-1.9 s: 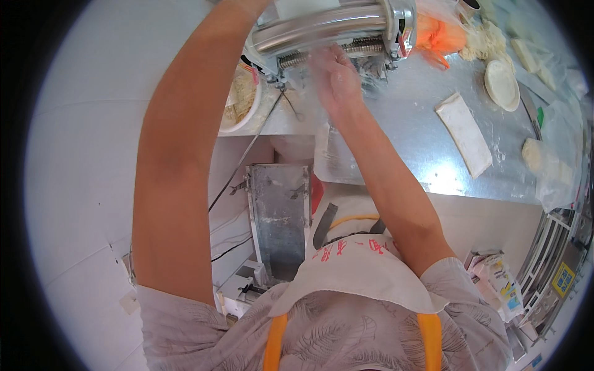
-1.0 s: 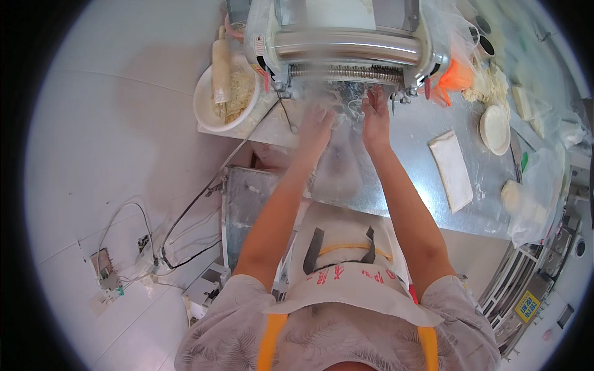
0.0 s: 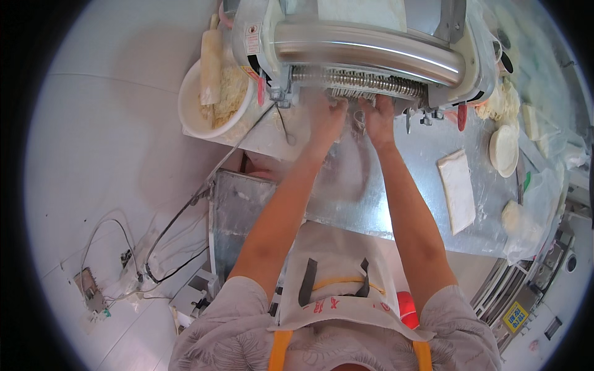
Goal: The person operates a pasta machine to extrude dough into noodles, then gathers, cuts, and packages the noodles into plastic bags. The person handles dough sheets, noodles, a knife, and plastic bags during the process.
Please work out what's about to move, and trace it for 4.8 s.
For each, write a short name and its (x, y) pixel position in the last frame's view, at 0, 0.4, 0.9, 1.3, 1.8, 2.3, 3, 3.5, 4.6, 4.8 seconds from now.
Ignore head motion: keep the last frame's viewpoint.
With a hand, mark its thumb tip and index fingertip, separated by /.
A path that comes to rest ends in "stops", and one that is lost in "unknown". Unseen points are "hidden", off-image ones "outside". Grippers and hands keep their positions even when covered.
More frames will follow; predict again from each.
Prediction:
flat white dough sheet: (362, 13) (362, 13) (362, 13) (362, 13) outside outside (358, 1) (363, 5) (358, 15) (358, 15)
bundle of fresh noodles: (353, 95) (353, 95) (347, 106) (353, 111) (347, 121) (345, 127) (341, 134) (350, 147) (357, 181) (358, 187)
left hand: (344, 101)/(329, 84) (365, 101)/(356, 94) (357, 133)/(357, 135) (350, 56)/(348, 37) outside outside outside outside (356, 106)/(371, 113) (363, 102)/(377, 104)
right hand: (361, 99)/(366, 83) (349, 120)/(350, 102) (341, 113)/(338, 112) (343, 120)/(340, 124) (343, 139)/(340, 145) (339, 158)/(337, 164) (333, 177)/(333, 185) (344, 199)/(345, 203) (349, 263)/(349, 268) (346, 275)/(347, 279)

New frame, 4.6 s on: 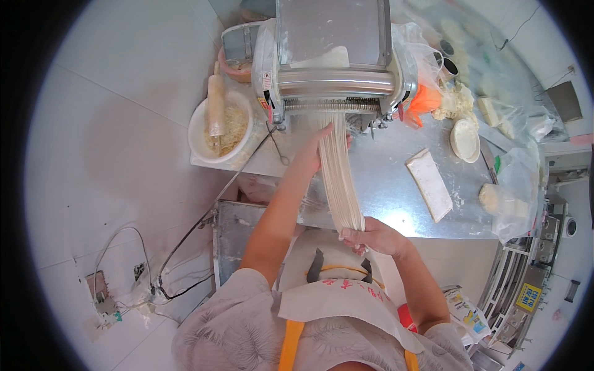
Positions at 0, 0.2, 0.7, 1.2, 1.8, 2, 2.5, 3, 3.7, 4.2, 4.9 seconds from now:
bundle of fresh noodles: (339, 176) (339, 180) (335, 182) (330, 179) (329, 184) (330, 185) (337, 205) (360, 211) (381, 212) (384, 216) (407, 207)
flat white dough sheet: (430, 185) (430, 185) (430, 185) (430, 185) (430, 185) (430, 185) (430, 185) (430, 185) (430, 185) (426, 189) (441, 168)
left hand: (331, 126)/(344, 130) (336, 122)/(347, 123) (333, 132)/(338, 139) (332, 150)/(337, 156) (335, 170)/(340, 176) (336, 176)/(340, 183) (341, 183)/(345, 189) (369, 190)/(371, 197) (406, 211)/(405, 201) (417, 192)/(435, 178) (442, 170)/(436, 162)
right hand: (343, 233)/(344, 242) (343, 245)/(345, 253) (361, 254)/(364, 260) (369, 263)/(371, 268) (373, 262)/(375, 268) (375, 264)/(377, 269) (402, 261)/(405, 267) (447, 251)/(449, 255) (461, 240)/(464, 244) (460, 235)/(461, 238) (466, 211)/(468, 203)

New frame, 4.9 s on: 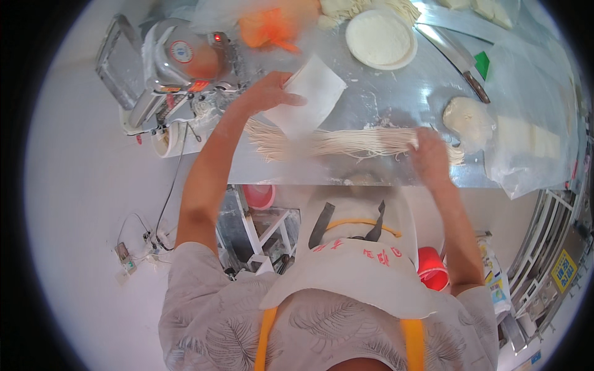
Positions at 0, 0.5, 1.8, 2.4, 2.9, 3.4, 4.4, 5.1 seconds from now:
flat white dough sheet: (308, 96) (312, 91) (104, 74) (145, 50) (158, 45) (162, 59) (162, 64) (150, 71)
left hand: (303, 101)/(307, 90) (306, 92)/(308, 90) (72, 89)/(78, 72) (115, 47)/(121, 37) (129, 42)/(117, 43) (147, 53)/(128, 31) (148, 61)/(131, 39) (215, 108)/(201, 101)
right hand: (408, 146)/(414, 132) (344, 92)/(348, 83) (117, 78)/(124, 67) (123, 78)/(126, 63) (187, 128)/(189, 123) (173, 110)/(182, 94) (180, 111)/(194, 90) (216, 96)/(226, 77)

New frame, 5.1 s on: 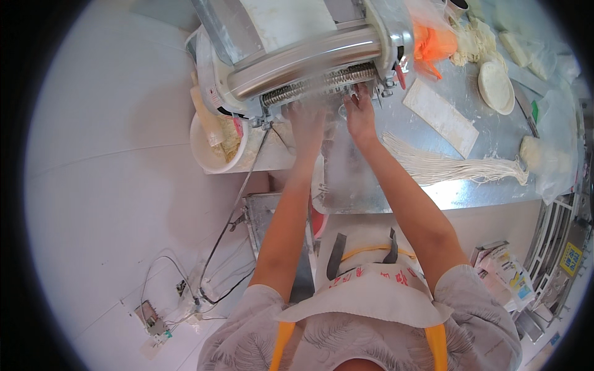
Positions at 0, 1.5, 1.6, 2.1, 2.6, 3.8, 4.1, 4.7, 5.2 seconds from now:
flat white dough sheet: (290, 20) (290, 20) (290, 20) (304, 16) (304, 19) (292, 24) (292, 24) hidden hidden
bundle of fresh noodles: hidden (326, 107) (332, 112) (332, 114) (338, 125) (352, 139) (349, 149) (352, 169) (362, 191)
left hand: (322, 114)/(306, 99) (348, 137)/(351, 141) (349, 153)/(349, 157) (287, 12)/outside (293, 21)/(300, 4) (310, 57)/(309, 40) (321, 124)/(320, 122) (327, 100)/(341, 91) (336, 92)/(345, 95)
right hand: (346, 98)/(359, 79) (319, 112)/(322, 115) (320, 113)/(323, 119) (326, 128)/(329, 135) (336, 146)/(341, 156) (349, 187)/(354, 194) (356, 205)/(362, 211) (359, 233)/(368, 238) (359, 255)/(372, 257)

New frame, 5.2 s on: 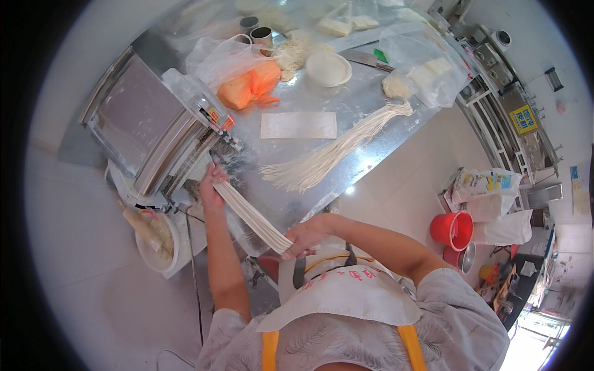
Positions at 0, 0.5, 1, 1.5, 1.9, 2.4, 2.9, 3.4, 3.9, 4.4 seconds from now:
bundle of fresh noodles: (246, 211) (235, 213) (224, 217) (225, 224) (264, 207) (350, 128) (359, 123) (312, 155) stops
flat white dough sheet: (298, 125) (298, 125) (298, 125) (298, 125) (298, 125) (298, 125) (298, 125) (300, 127) (311, 106) (115, 98)
left hand: (209, 163)/(216, 161) (220, 168)/(228, 170) (231, 181)/(238, 184) (243, 193)/(249, 197) (249, 199)/(254, 203) (281, 177)/(285, 175) (272, 184)/(268, 184) (274, 133)/(259, 132) (295, 95)/(287, 90) (75, 62)/(76, 63)
right hand: (284, 259)/(300, 256) (294, 258)/(310, 256) (290, 257)/(307, 255) (289, 255)/(309, 253) (325, 232)/(343, 229) (393, 130)/(399, 129) (387, 116)/(385, 110) (329, 135)/(322, 112) (330, 120)/(331, 115) (167, 104)/(168, 92)

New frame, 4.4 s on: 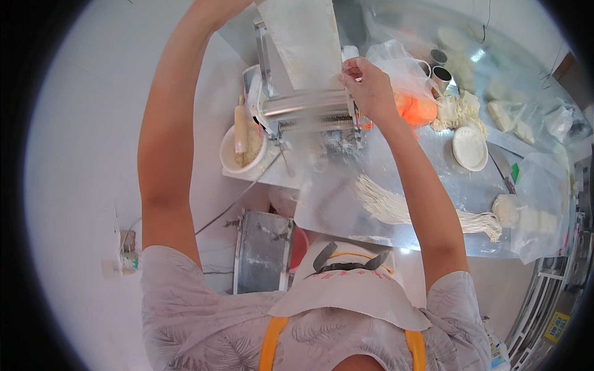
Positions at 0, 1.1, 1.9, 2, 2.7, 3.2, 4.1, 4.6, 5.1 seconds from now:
flat white dough sheet: (306, 42) (322, 62) (307, 81) (314, 83) (314, 86) stops
left hand: outside (303, 26)/(304, 14) (317, 40)/(299, 15) (319, 41)/(300, 15) (325, 52)/(305, 22) (325, 58)/(305, 27) (327, 148)/(318, 136) (330, 143)/(332, 145) (340, 149)/(341, 148)
right hand: (341, 78)/(348, 69) (330, 147)/(326, 145) (326, 140)/(325, 135) (326, 139)/(326, 135) (318, 128)/(326, 120) (330, 147)/(335, 139) (342, 142)/(351, 131) (337, 139)/(338, 140) (334, 163)/(335, 161)

